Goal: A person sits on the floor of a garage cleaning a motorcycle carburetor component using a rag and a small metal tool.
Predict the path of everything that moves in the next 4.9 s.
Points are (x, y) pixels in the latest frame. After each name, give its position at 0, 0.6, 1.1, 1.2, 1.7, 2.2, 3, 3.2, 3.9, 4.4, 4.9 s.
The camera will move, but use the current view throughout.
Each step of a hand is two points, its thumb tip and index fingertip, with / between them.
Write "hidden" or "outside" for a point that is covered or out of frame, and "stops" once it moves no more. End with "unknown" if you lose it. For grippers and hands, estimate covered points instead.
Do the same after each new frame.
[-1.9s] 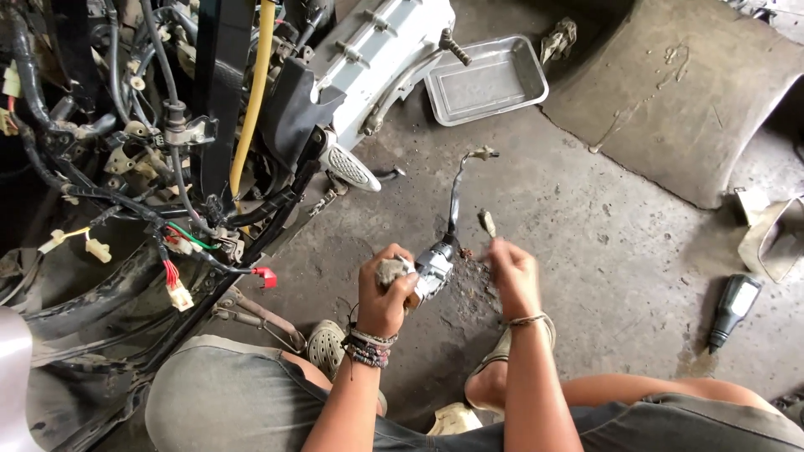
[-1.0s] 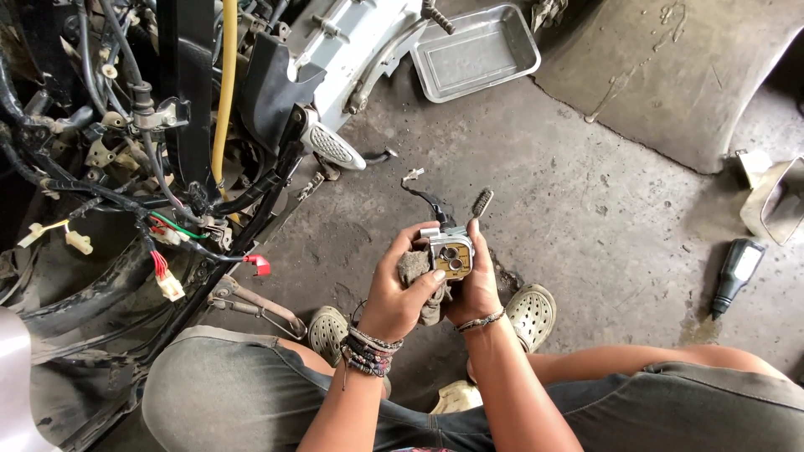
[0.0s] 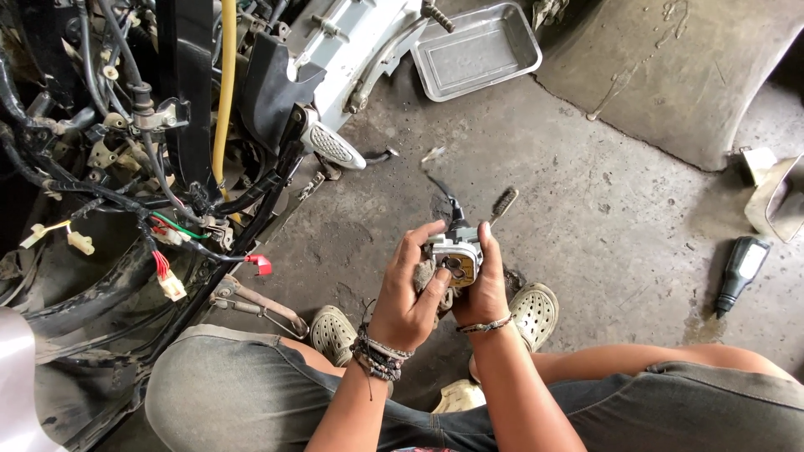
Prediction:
metal ignition switch with black cable: (457, 256) (446, 258) (446, 236) (446, 237) (452, 251) (443, 236) (421, 227) (393, 219) (445, 224) (450, 219) (439, 244)
dirty gray-brown rag: (430, 281) (418, 277) (442, 276) (438, 279) (456, 286) (445, 280) (440, 263) (489, 259) (443, 291) (444, 286) (467, 297)
dirty toothbrush: (498, 213) (474, 209) (474, 210) (478, 207) (488, 215) (486, 206) (453, 225) (562, 217) (487, 213) (490, 213) (470, 215)
left hand: (443, 270)/(443, 223) (435, 271)/(427, 241) (427, 249)/(436, 231) (430, 251)/(439, 232) (449, 264)/(436, 236) (421, 246)/(420, 229) (397, 241)/(396, 222) (370, 232)/(371, 212) (422, 246)/(418, 222) (427, 247)/(422, 227) (405, 227)/(443, 223)
right hand: (489, 224)/(449, 231) (478, 223)/(440, 223) (466, 233)/(453, 212) (467, 230)/(455, 210) (461, 236)/(456, 223) (457, 247)/(464, 205) (451, 246)/(462, 235) (511, 243)/(525, 233) (454, 251)/(462, 221) (462, 247)/(460, 224) (452, 266)/(448, 235)

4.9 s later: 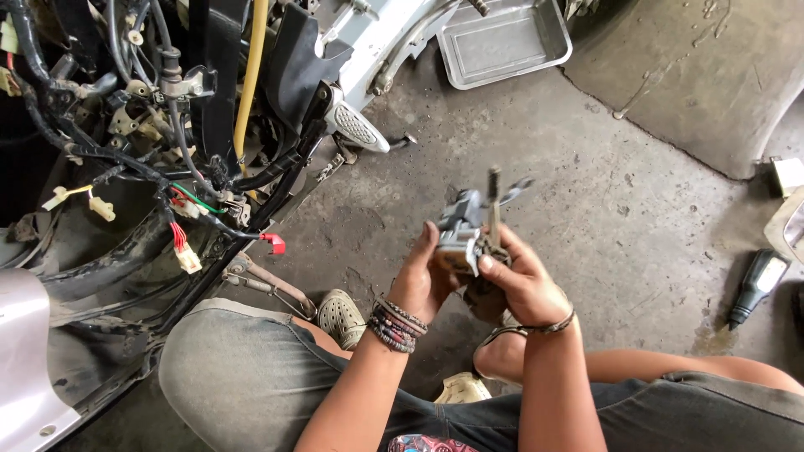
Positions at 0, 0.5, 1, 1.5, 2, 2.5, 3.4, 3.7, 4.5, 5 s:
metal ignition switch with black cable: (460, 236) (434, 229) (435, 232) (419, 238) (393, 243) (420, 234) (418, 239) (432, 222) (414, 227) (461, 250)
dirty gray-brown rag: (485, 291) (451, 295) (449, 293) (458, 251) (452, 258) (445, 240) (456, 245) (472, 211) (449, 240) (460, 222)
dirty toothbrush: (494, 208) (469, 204) (473, 210) (475, 218) (503, 231) (417, 234) (475, 224) (432, 232) (532, 217) (526, 206)
left hand: (427, 216)/(465, 214) (433, 234)/(455, 215) (447, 230)/(455, 214) (383, 214)/(432, 222) (346, 232)/(415, 220) (409, 211)/(439, 220) (405, 224)/(390, 210) (386, 214)/(386, 215) (371, 216)/(400, 203) (464, 248)/(451, 248)
right hand: (473, 259)/(469, 226) (457, 264)/(452, 221) (455, 273)/(456, 237) (460, 272)/(469, 230) (471, 277)/(472, 246) (425, 267)/(440, 241) (474, 237)/(479, 252) (444, 250)/(438, 224) (497, 241)/(505, 240) (490, 234)/(481, 229)

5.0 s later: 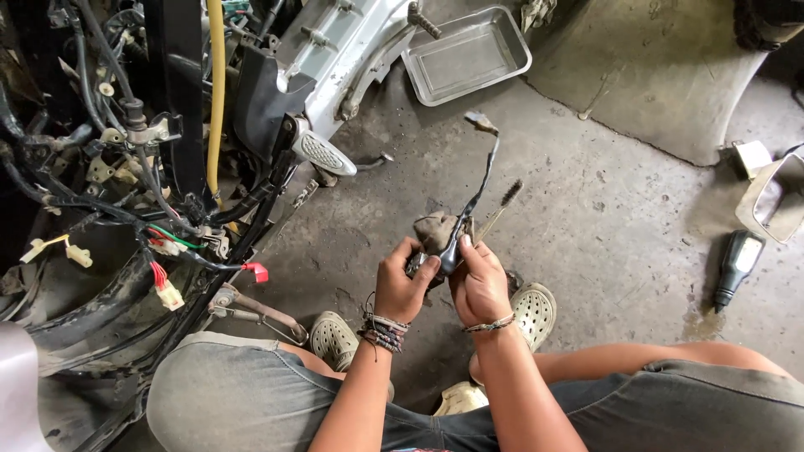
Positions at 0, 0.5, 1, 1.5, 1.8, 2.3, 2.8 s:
metal ignition switch with black cable: (438, 260) (440, 284) (460, 286) (450, 283) (453, 291) (441, 269) (418, 255)
dirty gray-brown rag: (436, 232) (458, 237) (470, 234) (451, 238) (490, 232) (495, 236) (430, 241)
dirty toothbrush: (498, 211) (531, 204) (538, 205) (537, 201) (573, 207) (601, 212) (459, 242)
left hand: (438, 258)/(427, 258) (463, 271)/(447, 279) (459, 266)/(466, 291) (461, 275)/(453, 296) (459, 285)/(455, 306) (441, 264)/(461, 264) (441, 260)/(433, 235)
right hand: (467, 241)/(457, 237) (491, 227)/(486, 234) (501, 232)/(492, 219) (499, 234)/(495, 222) (522, 231)/(521, 218) (549, 230)/(547, 218) (451, 265)/(434, 270)

